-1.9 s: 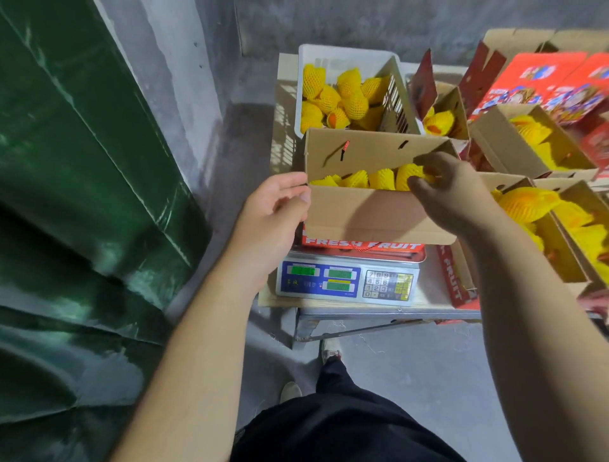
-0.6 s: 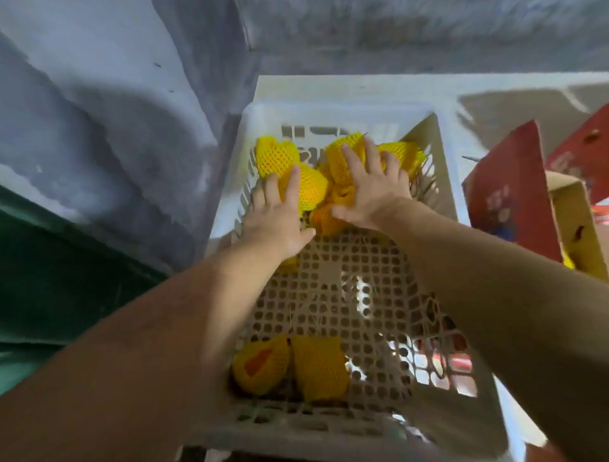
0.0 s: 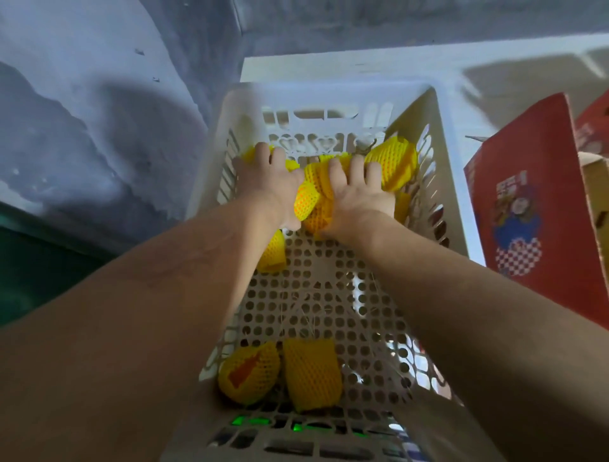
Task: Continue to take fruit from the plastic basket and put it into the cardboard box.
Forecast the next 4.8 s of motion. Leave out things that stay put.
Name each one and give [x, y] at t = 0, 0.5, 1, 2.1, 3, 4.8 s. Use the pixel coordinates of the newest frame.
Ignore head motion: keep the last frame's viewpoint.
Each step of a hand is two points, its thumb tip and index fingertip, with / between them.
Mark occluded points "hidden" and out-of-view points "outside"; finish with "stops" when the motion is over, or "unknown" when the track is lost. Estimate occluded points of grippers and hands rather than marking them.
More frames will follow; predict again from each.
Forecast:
fruit in yellow foam net: [297, 195] [299, 205] [285, 179] hidden hidden hidden
fruit in yellow foam net: [322, 211] [322, 220] [313, 245] hidden hidden hidden
fruit in yellow foam net: [338, 171] [340, 183] [331, 183] hidden hidden hidden
left hand: [296, 228]/[291, 178] [295, 238]/[294, 186] [307, 209]/[281, 156] unknown
right hand: [327, 221]/[337, 154] [332, 221]/[331, 180] [305, 204]/[337, 170] unknown

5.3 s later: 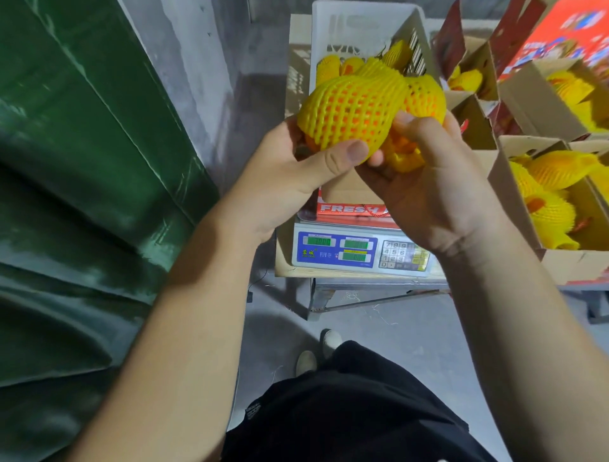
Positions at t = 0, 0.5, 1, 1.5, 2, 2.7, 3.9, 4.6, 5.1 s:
fruit in yellow foam net: [350, 110] [347, 123] [360, 145] [352, 156] [332, 159] [338, 167] [323, 172] [382, 78] [351, 130]
fruit in yellow foam net: [417, 114] [402, 135] [409, 135] [401, 120] [399, 123] [397, 127] [387, 132] stops
left hand: [358, 142]/[346, 128] [329, 115]/[373, 136] [373, 138]/[349, 136] [372, 198]/[359, 155] [371, 180]/[321, 137] [366, 193]/[335, 123] [358, 187]/[318, 128] [334, 155]/[295, 105] [301, 171]/[299, 146]
right hand: [384, 125]/[396, 103] [388, 146]/[399, 129] [408, 166]/[426, 128] [395, 163]/[419, 111] [393, 163]/[429, 109] [410, 153]/[426, 121] [434, 133]/[438, 97] [376, 100]/[397, 40] [361, 151]/[355, 102]

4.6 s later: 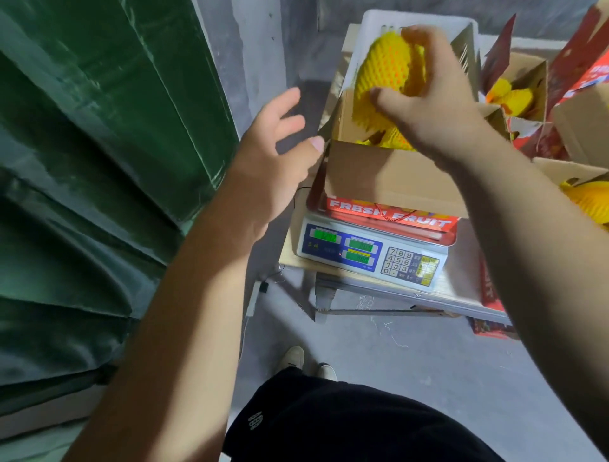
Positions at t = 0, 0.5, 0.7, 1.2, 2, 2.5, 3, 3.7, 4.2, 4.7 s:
fruit in yellow foam net: [388, 78] [359, 127] [357, 131] [354, 118] [361, 129] stops
fruit in yellow foam net: hidden hidden hidden [365, 100] [365, 100] [365, 100] [362, 137] [403, 93] [382, 137] [391, 138]
fruit in yellow foam net: hidden hidden hidden [399, 97] [399, 97] [399, 97] [396, 114] outside [474, 112] [389, 106]
left hand: [318, 139]/[295, 92] [292, 152]/[296, 131] [297, 143]/[303, 122] [332, 100]/[342, 83] [375, 91]/[382, 93] [368, 111]/[376, 89] [365, 133]/[360, 115] [418, 11]/[409, 55] [407, 63]/[403, 80] [380, 128]/[376, 95]
right hand: [372, 96]/[403, 42] [357, 144]/[361, 99] [343, 148]/[343, 108] [333, 106]/[334, 84] [418, 91]/[416, 77] [397, 120]/[400, 90] [407, 122]/[401, 102] [428, 11]/outside [495, 68]/[484, 84] [389, 79]/[390, 87]

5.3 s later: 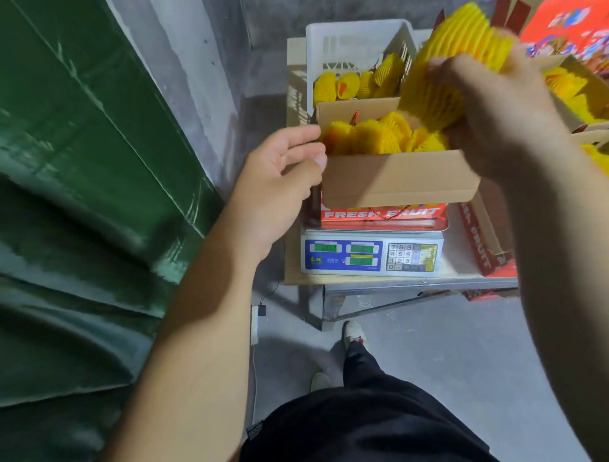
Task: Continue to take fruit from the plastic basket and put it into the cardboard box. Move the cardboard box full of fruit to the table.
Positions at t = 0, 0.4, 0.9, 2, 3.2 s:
open cardboard fruit box: [390, 164] [390, 164] [390, 164] [390, 164] [460, 111]
fruit in yellow foam net: [455, 67] [425, 122] [441, 104] outside outside
left hand: [316, 158]/[318, 128] [307, 166]/[310, 145] [306, 167]/[308, 147] [330, 145]/[337, 123] [359, 92]/[354, 92]
right hand: [431, 62]/[448, 52] [396, 138]/[418, 104] [406, 127]/[417, 87] [396, 138]/[391, 113] [572, 113]/[566, 106]

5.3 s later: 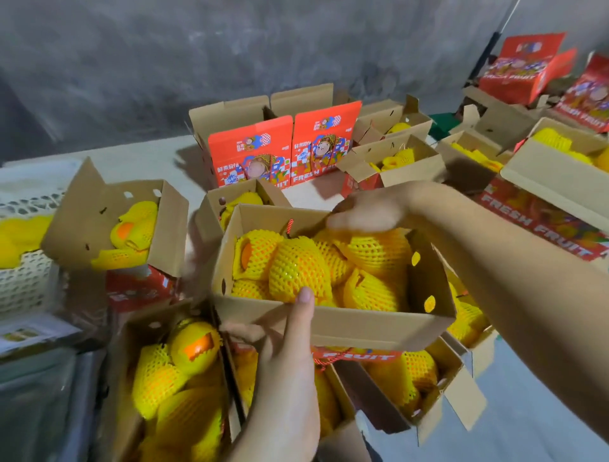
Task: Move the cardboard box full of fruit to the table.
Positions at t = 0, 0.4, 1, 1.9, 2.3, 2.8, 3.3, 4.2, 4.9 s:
open cardboard fruit box: [328, 281] [334, 284] [372, 154] [326, 209] [324, 200] [314, 198] [321, 205] [324, 204] [325, 210]
open cardboard fruit box: [392, 170] [392, 170] [392, 170] [392, 170] [392, 170] [392, 170] [392, 170] [393, 176] [373, 204]
fruit in yellow foam net: [376, 250] [376, 250] [376, 250] [376, 250] [376, 250] [376, 250] [357, 198] [348, 209] [348, 209]
right hand: [325, 224]/[337, 229] [351, 234]/[358, 231] [393, 130]/[414, 141] [346, 193]/[345, 203] [344, 196]/[340, 198] [336, 196]/[339, 201] [336, 217]/[331, 206] [383, 193]/[380, 191] [423, 187]/[421, 187]

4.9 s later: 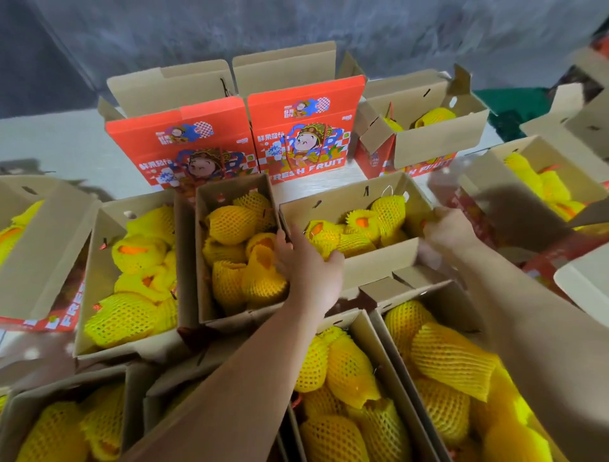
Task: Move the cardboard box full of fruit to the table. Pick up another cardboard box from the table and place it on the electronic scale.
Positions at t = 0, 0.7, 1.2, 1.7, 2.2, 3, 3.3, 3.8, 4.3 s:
open cardboard fruit box: [357, 233] [380, 250] [382, 247] [406, 176] outside hidden outside outside outside
left hand: [330, 249]/[293, 219] [328, 273]/[301, 231] [320, 277]/[303, 242] [299, 229]/[295, 195] outside unknown
right hand: [428, 229]/[428, 227] [451, 256]/[456, 259] [450, 250]/[450, 254] [524, 168]/[502, 137] [138, 309]/[13, 271] unknown

